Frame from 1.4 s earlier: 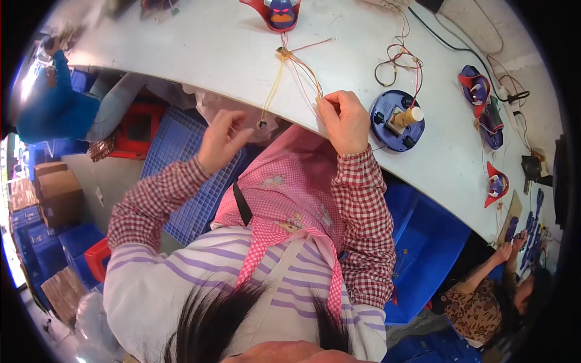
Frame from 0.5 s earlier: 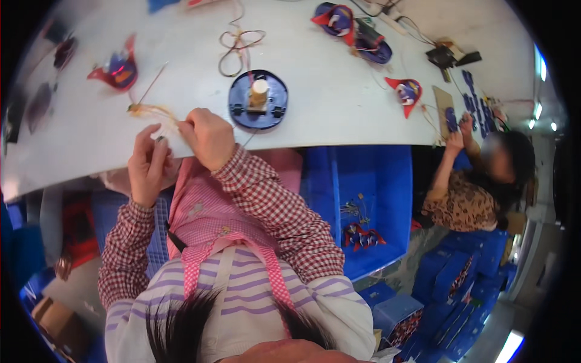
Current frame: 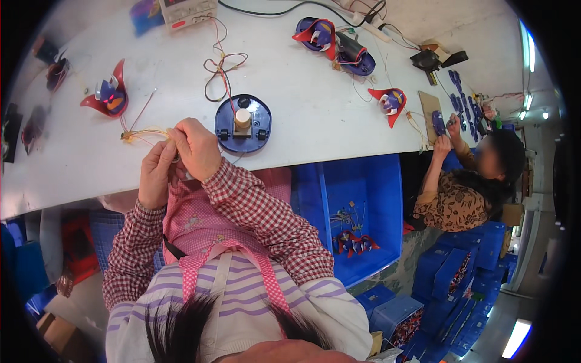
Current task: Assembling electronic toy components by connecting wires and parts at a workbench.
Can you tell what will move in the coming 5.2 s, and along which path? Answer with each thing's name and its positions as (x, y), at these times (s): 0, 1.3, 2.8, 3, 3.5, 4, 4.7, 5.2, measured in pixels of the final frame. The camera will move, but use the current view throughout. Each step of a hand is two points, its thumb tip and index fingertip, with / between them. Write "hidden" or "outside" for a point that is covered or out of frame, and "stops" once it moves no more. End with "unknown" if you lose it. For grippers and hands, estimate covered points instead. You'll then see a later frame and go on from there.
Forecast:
purple horned toy head with red collar: (109, 96) (109, 96) (109, 96) (109, 96) (109, 98) (105, 92) (233, 112) (55, 123)
round blue toy base: (242, 124) (242, 124) (242, 124) (242, 124) (242, 124) (242, 124) (234, 131) (62, 136)
wooden-handled power test probe: (242, 122) (242, 122) (254, 129) (290, 86) stops
wire harness with small circuit boards: (145, 135) (150, 134) (140, 144) (140, 144) (140, 144) (122, 125) (205, 169) hidden
left hand: (169, 145)/(179, 145) (179, 151)/(186, 157) (255, 146)/(230, 95) (252, 149)/(224, 97) (120, 109)/(95, 101) (108, 95)/(107, 87) (225, 136)/(208, 92) (43, 147)/(39, 134)
right hand: (175, 134)/(179, 136) (189, 152)/(187, 146) (242, 120)/(250, 114) (278, 84)/(288, 84) (185, 118)/(187, 100) (125, 127)/(129, 117) (253, 110)/(263, 99) (169, 161)/(169, 144)

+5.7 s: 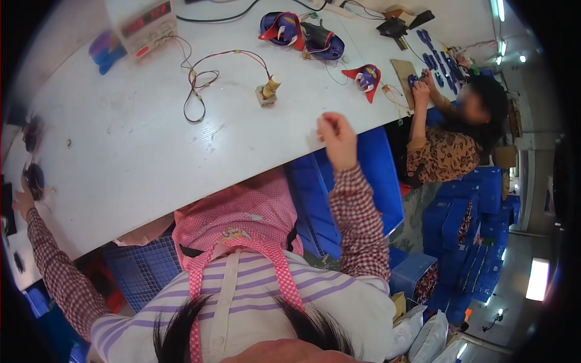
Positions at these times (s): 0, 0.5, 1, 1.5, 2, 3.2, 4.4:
round blue toy base: (37, 182) (39, 178) (43, 171) (43, 171) (43, 171) hidden hidden
wooden-handled power test probe: (268, 93) (268, 93) (268, 93) (268, 93) (268, 93) (251, 99) (221, 134)
purple horned toy head with red collar: (317, 38) (317, 38) (331, 39) (374, 30) (165, 128) (113, 147) (113, 147)
round blue toy base: (330, 49) (330, 49) (334, 63) (370, 92) (292, 147) (212, 146) (218, 141)
wire harness with small circuit boards: hidden hidden hidden (348, 71) (221, 199) (166, 203) (166, 203)
left hand: (34, 168)/(31, 163) (265, 51)/(278, 29) (340, 49)/(321, 30) (387, 43)/(372, 17) (156, 150)/(143, 108) (193, 131)/(186, 119) (186, 149)/(180, 141)
right hand: (321, 123)/(322, 117) (342, 44)/(350, 42) (344, 59)/(349, 56) (381, 93)/(378, 85) (308, 123)/(302, 115) (244, 96)/(250, 93) (221, 140)/(226, 130)

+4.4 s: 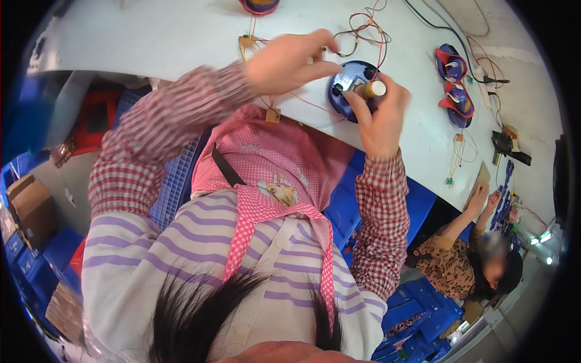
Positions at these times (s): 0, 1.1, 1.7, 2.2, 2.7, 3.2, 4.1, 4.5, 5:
wire harness with small circuit boards: (259, 77) (255, 68) (262, 66) (266, 63) (264, 63) (258, 62) (247, 63) (249, 58) (250, 53)
left hand: (324, 69)/(322, 57) (246, 60)/(235, 38) (243, 43)/(245, 35) (243, 37)/(246, 31) (244, 41)/(248, 28) (231, 118)/(230, 100) (266, 104)/(274, 97) (276, 97)/(275, 99) (281, 97)/(279, 100)
right hand: (359, 94)/(372, 91) (282, 113)/(280, 107) (290, 97)/(289, 90) (291, 96)/(289, 90) (288, 97)/(289, 91) (291, 95)/(291, 86) (288, 101)/(288, 95) (290, 103)/(292, 94) (291, 109)/(295, 98)

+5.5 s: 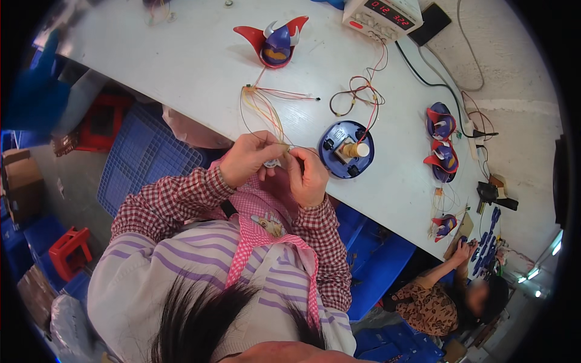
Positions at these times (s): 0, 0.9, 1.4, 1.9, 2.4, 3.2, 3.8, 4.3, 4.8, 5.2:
wooden-handled power test probe: (353, 151) (353, 151) (356, 145) (405, 148) stops
purple horned toy head with red collar: (276, 47) (276, 47) (276, 47) (276, 47) (288, 42) (356, 139) (175, 13) outside stops
round blue toy base: (346, 150) (346, 150) (346, 150) (346, 150) (346, 150) (341, 155) (181, 26) outside stops
round blue toy base: (438, 112) (438, 112) (438, 112) (438, 112) (438, 112) (438, 112) (438, 112) (438, 112) (429, 120) (423, 125)
left hand: (281, 149)/(280, 152) (261, 152)/(270, 137) (333, 161)/(356, 114) (317, 145)/(324, 92) (285, 56)/(270, 29) (342, 153)/(343, 125) (181, 11)/(185, 7) outside (436, 134)/(440, 107) (427, 120)/(435, 100)
right hand: (290, 159)/(292, 151) (305, 184)/(309, 173) (342, 142)/(357, 133) (408, 137)/(413, 142) (255, 95)/(252, 81) (367, 149)/(373, 143) (269, 114)/(276, 102) (419, 185)/(423, 180) (462, 124)/(460, 122) (429, 102)/(426, 98)

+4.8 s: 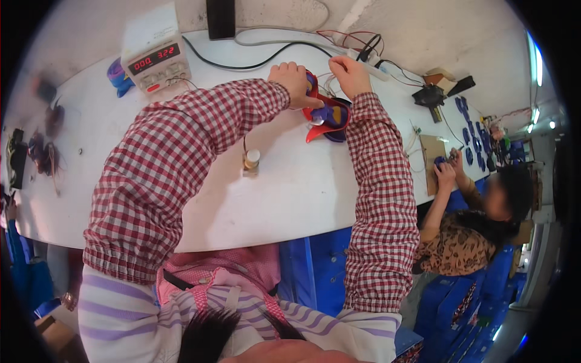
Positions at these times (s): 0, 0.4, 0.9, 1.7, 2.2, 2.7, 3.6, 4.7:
wooden-handled power test probe: (251, 162) (251, 162) (251, 162) (251, 162) (251, 162) (244, 168) (220, 202) (198, 216)
purple horned toy head with red collar: (307, 85) (289, 87) (289, 11) (111, 192) (123, 157) (120, 164) stops
round blue toy base: (296, 91) (303, 98) (436, 35) (222, 221) (216, 188) (213, 196) (201, 210) (201, 210)
wire harness with small circuit boards: hidden hidden (346, 27) (135, 245) (115, 231) (115, 231) (115, 231) (136, 220)
left hand: (311, 99)/(296, 70) (286, 97)/(282, 69) outside (105, 191)/(117, 163) (122, 150)/(132, 139) (199, 182)/(198, 170) (185, 179)/(185, 167) (135, 200)/(129, 186)
right hand: (330, 64)/(329, 63) (290, 73)/(287, 71) (444, 47)/(439, 49) (251, 204)/(250, 198) (244, 185)/(255, 186) (240, 168)/(246, 158) (216, 208)/(219, 194) (172, 224)/(170, 219)

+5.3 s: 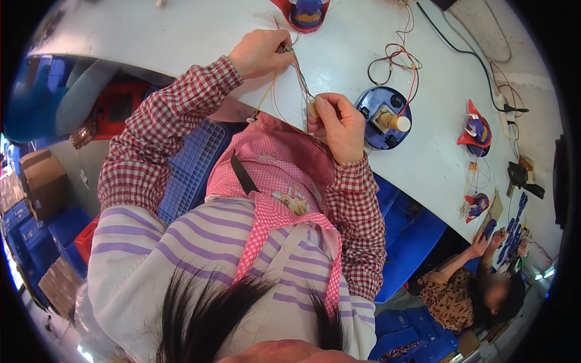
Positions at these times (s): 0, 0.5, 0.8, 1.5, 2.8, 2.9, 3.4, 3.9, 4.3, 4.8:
wire harness with small circuit boards: (299, 74) (302, 78) (299, 74) (290, 71) (280, 55) (286, 65) (300, 70) (313, 65) (296, 65) (302, 65)
left hand: (288, 56)/(285, 48) (292, 57)/(290, 46) (240, 116)/(243, 97) (266, 128)/(276, 122) (284, 140)/(293, 135) (281, 139)/(290, 135) (273, 137)/(283, 130) (289, 99)/(301, 96) (298, 85)/(303, 97) (297, 85)/(292, 95)
right hand: (320, 103)/(316, 102) (317, 103)/(313, 99) (317, 104)/(317, 97) (317, 104)/(324, 91) (291, 58)/(304, 50) (303, 64)/(312, 49) (330, 106)/(331, 101) (319, 82)/(324, 80) (306, 81)/(311, 80) (303, 96)/(304, 92)

